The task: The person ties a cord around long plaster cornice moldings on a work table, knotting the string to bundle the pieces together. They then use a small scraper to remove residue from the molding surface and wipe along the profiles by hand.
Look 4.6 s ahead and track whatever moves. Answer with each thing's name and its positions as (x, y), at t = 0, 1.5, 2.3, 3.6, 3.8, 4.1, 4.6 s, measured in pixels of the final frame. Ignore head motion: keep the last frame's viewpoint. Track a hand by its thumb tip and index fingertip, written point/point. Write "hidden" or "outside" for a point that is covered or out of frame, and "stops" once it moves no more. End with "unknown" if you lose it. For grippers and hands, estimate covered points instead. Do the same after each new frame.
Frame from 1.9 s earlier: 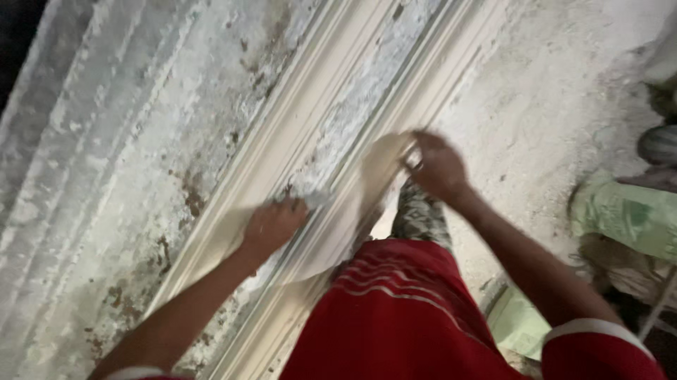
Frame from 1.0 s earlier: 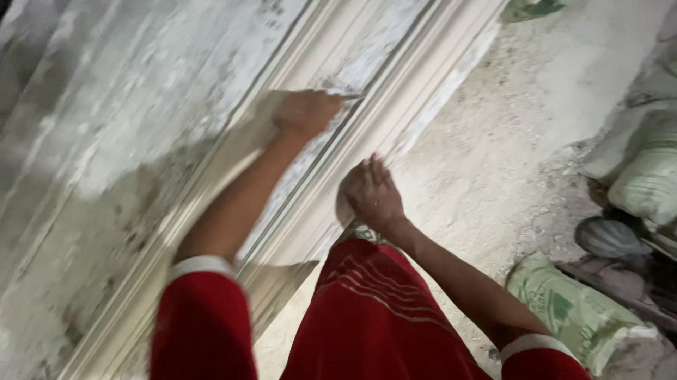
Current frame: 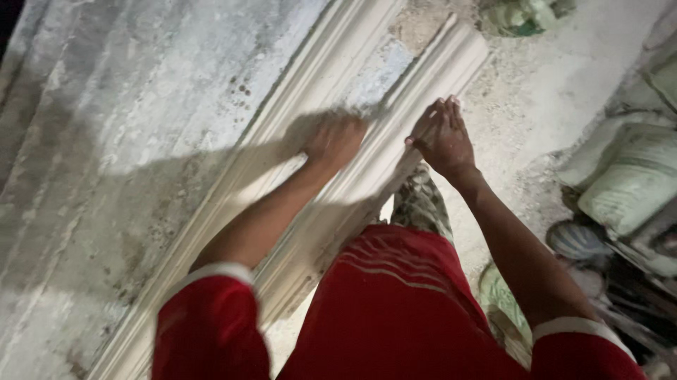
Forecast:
small metal scraper trowel: (366, 116) (485, 85) (487, 54) outside outside outside outside
left hand: (356, 135)/(357, 123) (454, 72)/(446, 51) (413, 69)/(397, 49) (293, 5)/outside (296, 9)/outside (299, 11)/outside (302, 7)/outside
right hand: (399, 140)/(438, 90) (502, 118)/(494, 88) (500, 57)/(486, 49) outside outside outside outside

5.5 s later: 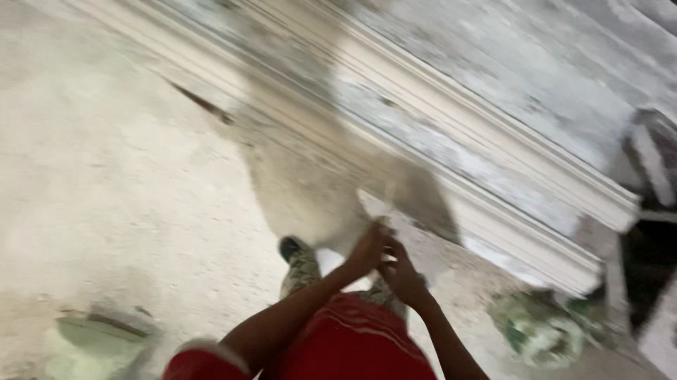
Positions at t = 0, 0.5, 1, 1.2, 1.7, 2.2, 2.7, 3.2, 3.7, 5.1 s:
small metal scraper trowel: (387, 211) (165, 139) (1, 37) outside outside outside outside outside outside outside
left hand: (388, 227)/(394, 221) (175, 159)/(162, 144) (11, 51)/(1, 41) outside outside outside outside outside outside outside
right hand: (380, 249)/(384, 233) (226, 131)/(230, 116) (52, 5)/outside outside outside outside outside outside outside outside

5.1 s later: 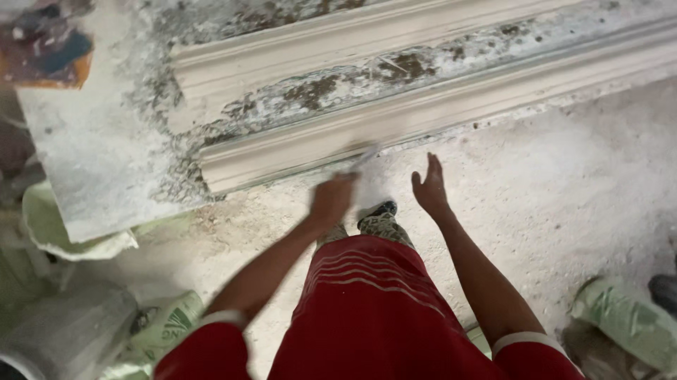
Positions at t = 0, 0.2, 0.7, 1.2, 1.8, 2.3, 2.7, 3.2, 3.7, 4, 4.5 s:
small metal scraper trowel: (361, 164) (418, 150) (478, 127) (521, 115) (632, 88) (651, 83) outside outside outside outside outside
long plaster cornice molding: (540, 82) (540, 82) (540, 82) (540, 82) (540, 82) (540, 82) (540, 82) (540, 82) (540, 82) (540, 82) (647, 63)
left hand: (351, 179)/(359, 167) (412, 161)/(420, 149) (468, 146)/(473, 135) (516, 128)/(519, 122) (623, 106)/(626, 94) (643, 96)/(648, 87) outside outside outside outside outside
right hand: (406, 160)/(429, 133) (414, 167)/(434, 142) (482, 171)/(493, 155) (580, 167)/(585, 153) (646, 147)/(649, 137) outside outside outside outside outside outside

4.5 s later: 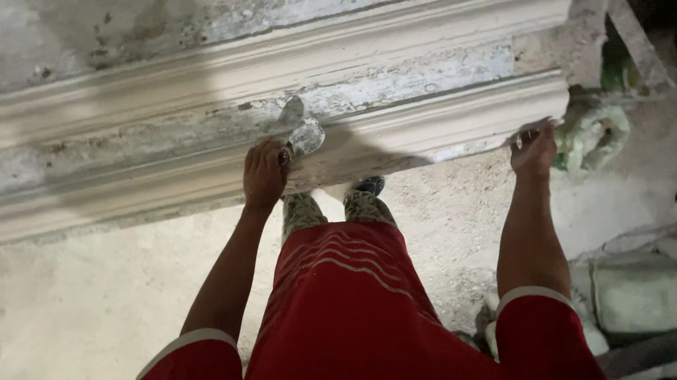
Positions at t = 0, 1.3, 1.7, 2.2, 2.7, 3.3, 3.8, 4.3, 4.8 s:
small metal scraper trowel: (301, 141) (255, 201) (302, 188) (341, 183) (362, 181) (289, 173) (336, 161) (347, 155) (387, 142)
long plaster cornice molding: (206, 182) (203, 162) stops
left hand: (298, 140)/(287, 125) (238, 217)/(248, 196) (301, 206)/(304, 182) (346, 183)/(355, 165) (355, 191)/(376, 165) (284, 188)/(286, 178) (328, 181)/(336, 162) (359, 167)/(365, 154) (377, 162)/(385, 144)
right hand: (571, 88)/(542, 84) (454, 126)/(498, 117) (402, 156)/(423, 152) (412, 164)/(391, 153) (456, 157)/(472, 150) (401, 142)/(415, 128) (389, 157)/(407, 134) (396, 159)/(408, 134) (415, 150)/(447, 117)

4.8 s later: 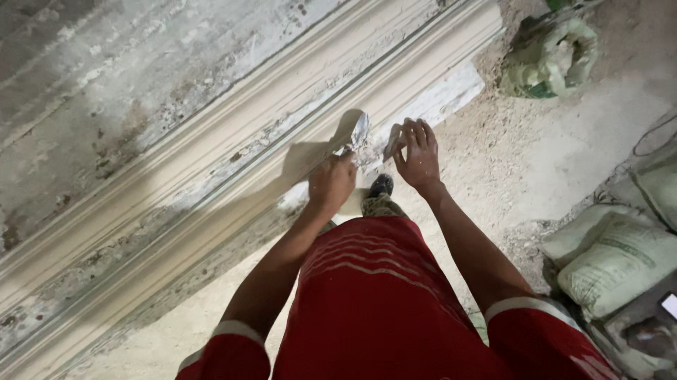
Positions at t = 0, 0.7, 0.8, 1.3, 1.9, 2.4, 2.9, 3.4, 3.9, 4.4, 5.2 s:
small metal scraper trowel: (355, 137) (358, 147) (365, 140) (366, 143) (370, 140) (415, 117) (488, 64) (518, 34) (288, 192) (200, 336) outside
left hand: (355, 157)/(355, 140) (359, 165)/(361, 152) (358, 160)/(360, 150) (362, 159)/(368, 156) (379, 153)/(382, 141) (426, 126)/(428, 110) (503, 69)/(498, 68) (524, 56)/(523, 44) (302, 202)/(280, 189) (220, 333)/(201, 337) outside
right hand: (383, 134)/(395, 94) (404, 117)/(421, 79) (402, 118)/(419, 79) (402, 120)/(418, 79) (481, 22)/(472, 23) (518, 17)/(479, 25) (549, 12)/(499, 14) (536, 36)/(506, 40) (441, 49)/(445, 35) (198, 243)/(183, 229) (101, 303)/(78, 293)

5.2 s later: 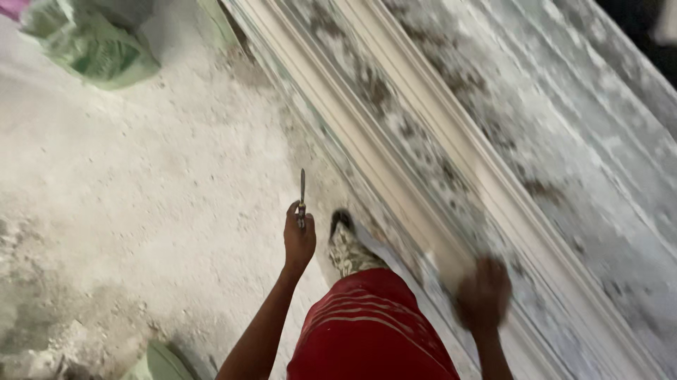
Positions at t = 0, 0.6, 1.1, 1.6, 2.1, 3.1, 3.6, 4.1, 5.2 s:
small metal scraper trowel: (303, 198) (275, 69) (322, 19) (396, 33) outside (389, 57) (407, 92) (432, 124) (418, 103)
left hand: (310, 212)/(299, 198) (280, 81)/(277, 76) (321, 34)/(322, 40) (378, 40)/(376, 41) outside (383, 44)/(397, 47) (401, 73)/(407, 79) (423, 106)/(429, 107) (404, 82)/(411, 86)
right hand: (467, 271)/(479, 252) (367, 100)/(368, 82) (315, 41)/(326, 18) (391, 36)/(392, 29) outside (416, 172)/(444, 186) (410, 176)/(435, 192) (402, 170)/(429, 184) (467, 234)/(491, 252)

